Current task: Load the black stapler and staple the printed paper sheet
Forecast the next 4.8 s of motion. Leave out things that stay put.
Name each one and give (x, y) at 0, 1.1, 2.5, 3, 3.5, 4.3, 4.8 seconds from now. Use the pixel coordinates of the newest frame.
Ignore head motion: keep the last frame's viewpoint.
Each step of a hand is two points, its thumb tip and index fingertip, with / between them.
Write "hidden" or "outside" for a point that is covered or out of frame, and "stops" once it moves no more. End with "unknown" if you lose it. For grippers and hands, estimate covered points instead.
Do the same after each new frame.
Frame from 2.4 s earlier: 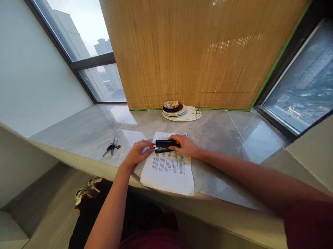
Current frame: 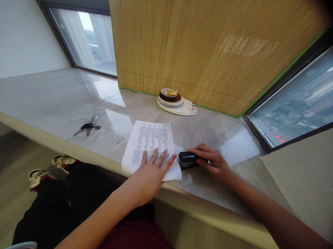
black stapler: (191, 159) (186, 157) (184, 139) (172, 136) (179, 139) (150, 129) (150, 129)
left hand: (158, 177)/(176, 158) (170, 192)/(182, 166) (177, 203)/(178, 157) (140, 150)/(144, 143) (157, 144)/(160, 138) (155, 143)/(160, 136) (123, 127)/(128, 125)
right hand: (197, 159)/(187, 150) (193, 161)/(180, 151) (183, 140)/(185, 130) (171, 139)/(169, 130) (183, 139)/(175, 131) (185, 130)/(184, 128) (143, 117)/(143, 114)

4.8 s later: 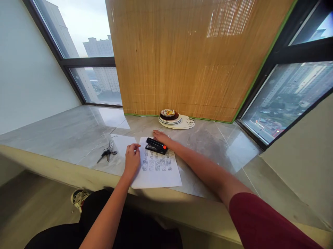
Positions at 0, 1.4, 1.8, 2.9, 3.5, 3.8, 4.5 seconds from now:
black stapler: (157, 146) (157, 146) (162, 147) (166, 149) stops
left hand: (137, 150)/(141, 147) (143, 142)/(146, 141) (142, 147)/(147, 145) (148, 148)/(147, 143) (172, 156)/(172, 147) (153, 132)/(151, 131) (147, 132)/(148, 131)
right hand: (151, 138)/(150, 135) (172, 147)/(166, 140) (168, 153)/(162, 149) (166, 153)/(166, 146) (165, 159)/(163, 157) (188, 134)/(188, 135) (191, 136)/(191, 137)

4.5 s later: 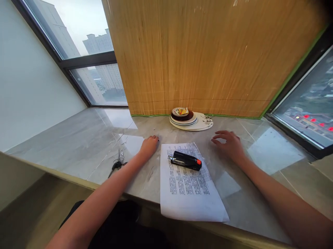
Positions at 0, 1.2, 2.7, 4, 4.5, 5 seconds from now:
black stapler: (186, 160) (184, 158) (184, 159) (190, 155) (223, 165) (222, 182)
printed paper sheet: (188, 182) (188, 182) (188, 182) (188, 182) (178, 174) (176, 173)
left hand: (159, 136)/(159, 135) (163, 156)/(167, 154) (172, 159)/(175, 156) (175, 156)/(174, 151) (183, 177)/(184, 167) (188, 185)/(193, 176)
right hand: (213, 139)/(212, 140) (183, 159)/(186, 159) (184, 161)/(186, 162) (191, 154)/(191, 155) (225, 165)/(222, 164) (226, 184)/(220, 182)

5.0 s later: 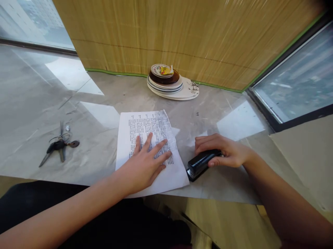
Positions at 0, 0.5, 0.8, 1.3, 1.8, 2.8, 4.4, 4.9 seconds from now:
black stapler: (204, 164) (194, 153) (183, 150) (179, 152) (182, 154) (176, 125) (104, 128) (104, 128)
left hand: (162, 165)/(169, 154) (168, 182)/(183, 167) (167, 182)/(182, 163) (168, 182)/(182, 163) (167, 182)/(181, 163) (164, 158)/(170, 148) (88, 91)/(98, 94) (134, 133)/(135, 126)
right hand: (209, 167)/(200, 162) (195, 160)/(187, 153) (191, 154)/(176, 145) (191, 156)/(172, 147) (187, 156)/(172, 150) (175, 122)/(176, 109) (122, 113)/(116, 104) (159, 110)/(155, 109)

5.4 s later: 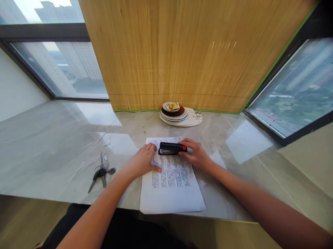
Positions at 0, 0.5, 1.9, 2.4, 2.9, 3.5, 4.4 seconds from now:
left hand: (160, 169)/(158, 153) (159, 160)/(157, 151) (150, 143)/(152, 141) (182, 155)/(179, 155) (160, 132)/(160, 132) (142, 133)/(144, 135) (157, 145)/(154, 145)
right hand: (179, 151)/(176, 146) (178, 153)/(181, 150) (174, 152)/(175, 146) (175, 162)/(173, 160) (188, 144)/(185, 145) (198, 135)/(198, 136) (175, 151)/(172, 144)

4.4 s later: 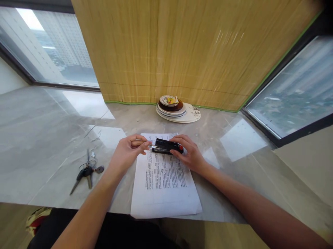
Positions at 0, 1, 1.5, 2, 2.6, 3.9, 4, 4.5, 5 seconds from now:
black stapler: (168, 147) (173, 147) (173, 149) (174, 148) (176, 150) (201, 170) (203, 174) (199, 167) (195, 165)
printed paper sheet: (164, 176) (164, 176) (164, 176) (164, 176) (164, 176) (161, 170) stops
left hand: (153, 143)/(148, 142) (158, 151)/(157, 147) (159, 153)/(158, 149) (159, 153)/(159, 145) (158, 153)/(160, 145) (174, 174)/(175, 161) (173, 173)/(173, 161) (173, 183)/(190, 175) (172, 189)/(191, 181)
right hand: (172, 150)/(169, 142) (178, 150)/(174, 142) (178, 152)/(174, 144) (179, 149)/(177, 142) (183, 149)/(181, 141) (213, 169)/(204, 162) (214, 173)/(205, 167) (206, 172)/(194, 163) (201, 169)/(188, 160)

